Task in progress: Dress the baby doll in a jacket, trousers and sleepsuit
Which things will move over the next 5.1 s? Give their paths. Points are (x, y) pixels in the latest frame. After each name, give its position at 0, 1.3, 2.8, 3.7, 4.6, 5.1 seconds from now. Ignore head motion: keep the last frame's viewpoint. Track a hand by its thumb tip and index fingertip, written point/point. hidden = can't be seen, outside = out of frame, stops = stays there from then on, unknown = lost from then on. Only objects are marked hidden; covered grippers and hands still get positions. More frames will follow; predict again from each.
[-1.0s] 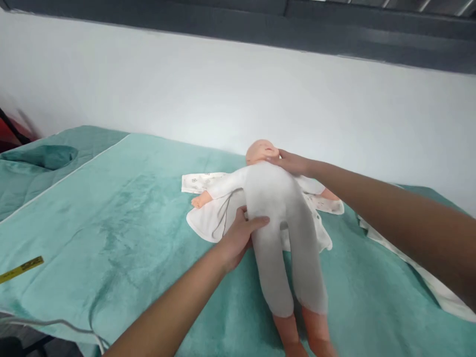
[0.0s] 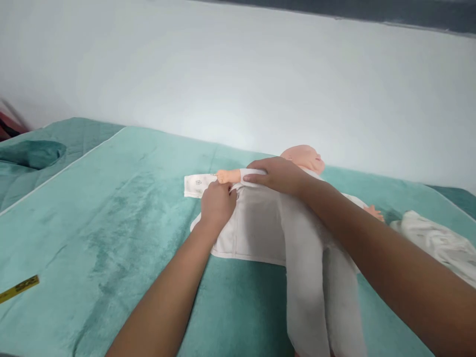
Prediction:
baby doll with white body: (309, 228) (307, 229) hidden (273, 214) (266, 209) (266, 212)
white patterned baby jacket: (260, 220) (260, 221) (282, 214) (283, 211) (306, 208) (289, 222)
left hand: (237, 193)/(235, 196) (239, 186)/(235, 193) (259, 176)/(261, 183) (282, 169)/(282, 165) (304, 188)/(307, 167) (293, 181)/(305, 171)
right hand: (246, 176)/(247, 177) (242, 187)/(250, 187) unknown

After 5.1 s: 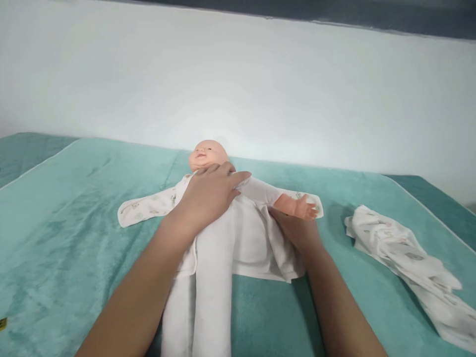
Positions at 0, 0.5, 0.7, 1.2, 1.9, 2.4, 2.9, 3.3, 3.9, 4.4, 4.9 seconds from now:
white patterned baby jacket: (244, 228) (246, 226) (246, 229) (244, 224) (232, 222) (227, 223) (210, 234) stops
white patterned baby trousers: (411, 264) (411, 264) (411, 264) (411, 264) (411, 264) (411, 264) (411, 264) (416, 276) hidden hidden hidden
left hand: (234, 189)/(248, 177) (253, 201)/(260, 196) (265, 203)/(274, 198) (262, 201)/(262, 189) (250, 185)/(251, 164) (219, 182)/(231, 174) (214, 231)/(217, 202) (207, 254)/(209, 219) outside/(147, 247) unknown
right hand: (271, 212)/(278, 197) (308, 193)/(300, 201) (311, 191)/(313, 204) (309, 198)/(305, 198) (248, 255)/(237, 213) (261, 228)/(256, 217) (278, 251)/(273, 240) (374, 259)/(371, 247) unknown

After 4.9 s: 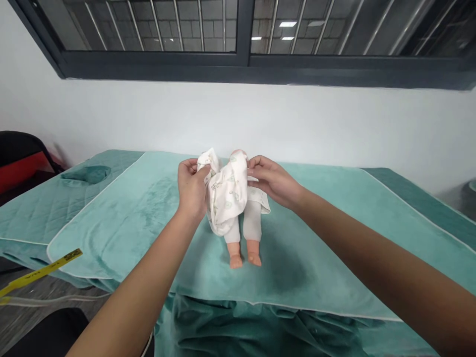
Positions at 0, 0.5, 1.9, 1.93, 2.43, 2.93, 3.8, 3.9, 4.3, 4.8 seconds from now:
white patterned baby trousers: (225, 191) (229, 203) (252, 205) (254, 208) (256, 195) (245, 207) (254, 208) (256, 208) (248, 210) (238, 221)
left hand: (212, 167)/(200, 163) (216, 167)/(205, 162) (247, 149)/(239, 143) (247, 154)/(240, 146) (233, 152)/(227, 148) (237, 156)/(230, 150) (255, 199)/(253, 183) (258, 200)/(255, 182) (256, 202)/(261, 195) (256, 188)/(254, 187)
right hand: (248, 172)/(252, 171) (243, 188)/(235, 185) (271, 146)/(271, 153) (272, 141)/(273, 150) (272, 142)/(278, 153) (253, 189)/(245, 175) (270, 145)/(254, 157) (271, 148)/(251, 160) (261, 177)/(246, 182) (253, 208)/(238, 214)

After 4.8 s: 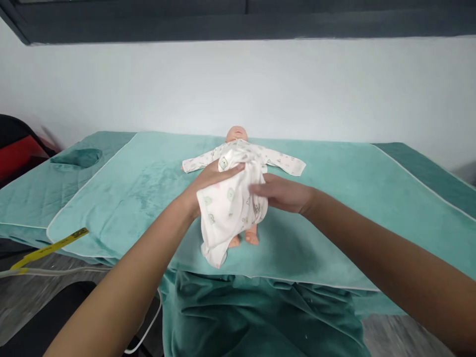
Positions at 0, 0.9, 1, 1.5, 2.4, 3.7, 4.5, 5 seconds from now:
white patterned baby trousers: (231, 203) (243, 231) (243, 237) (254, 250) (233, 246) (243, 219) stops
left hand: (251, 166)/(250, 165) (252, 216)/(257, 214) (257, 220)/(260, 220) (254, 249)/(261, 223) (240, 229)/(238, 215) (254, 182)/(250, 180) (253, 180)/(252, 173) (246, 180)/(240, 184)
right hand: (247, 188)/(232, 195) (261, 224)/(253, 217) (263, 231)/(255, 225) (263, 241)/(257, 227) (252, 230)/(242, 229) unknown

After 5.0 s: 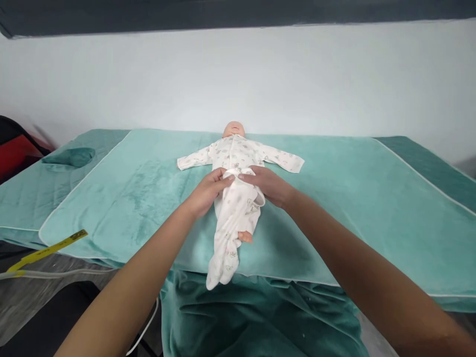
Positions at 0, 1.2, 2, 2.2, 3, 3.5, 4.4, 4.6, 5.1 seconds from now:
white patterned baby trousers: (234, 218) (234, 215) (235, 217) (236, 220) (236, 214) (236, 232) (234, 239) (233, 238) (231, 228)
left hand: (238, 179)/(233, 183) (232, 185)/(234, 184) (234, 191)/(235, 189) (231, 196)/(231, 195) (228, 198)/(228, 194) (227, 231)/(221, 227) (225, 234)/(224, 229) (223, 232)/(223, 228) (216, 232)/(211, 220)
right hand: (238, 182)/(242, 184) (231, 197)/(227, 194) (231, 202)/(227, 196) (232, 201)/(235, 199) (232, 201)/(229, 196) (235, 209)/(231, 210) (231, 217)/(233, 220) (231, 215)/(234, 217) (230, 224)/(232, 217)

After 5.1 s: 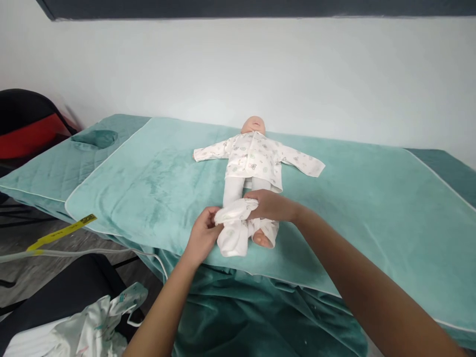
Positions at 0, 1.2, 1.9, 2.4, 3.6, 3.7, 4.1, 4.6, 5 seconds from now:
white patterned baby trousers: (242, 224) (245, 211) (246, 211) (245, 215) (250, 201) (249, 201) stops
left hand: (228, 226)/(224, 214) (217, 190)/(220, 181) (203, 168)/(205, 171) (223, 192)/(226, 192) (235, 160)/(233, 161) (235, 160)/(234, 161) (239, 144)/(238, 145) (235, 155)/(237, 154) (236, 148)/(230, 150)
right hand: (243, 219)/(246, 213) (264, 180)/(264, 182) (317, 176)/(319, 180) (266, 202)/(267, 202) (264, 159)/(269, 160) (262, 161)/(266, 161) (272, 153)/(276, 159) (268, 150)/(269, 151) (257, 145)/(263, 151)

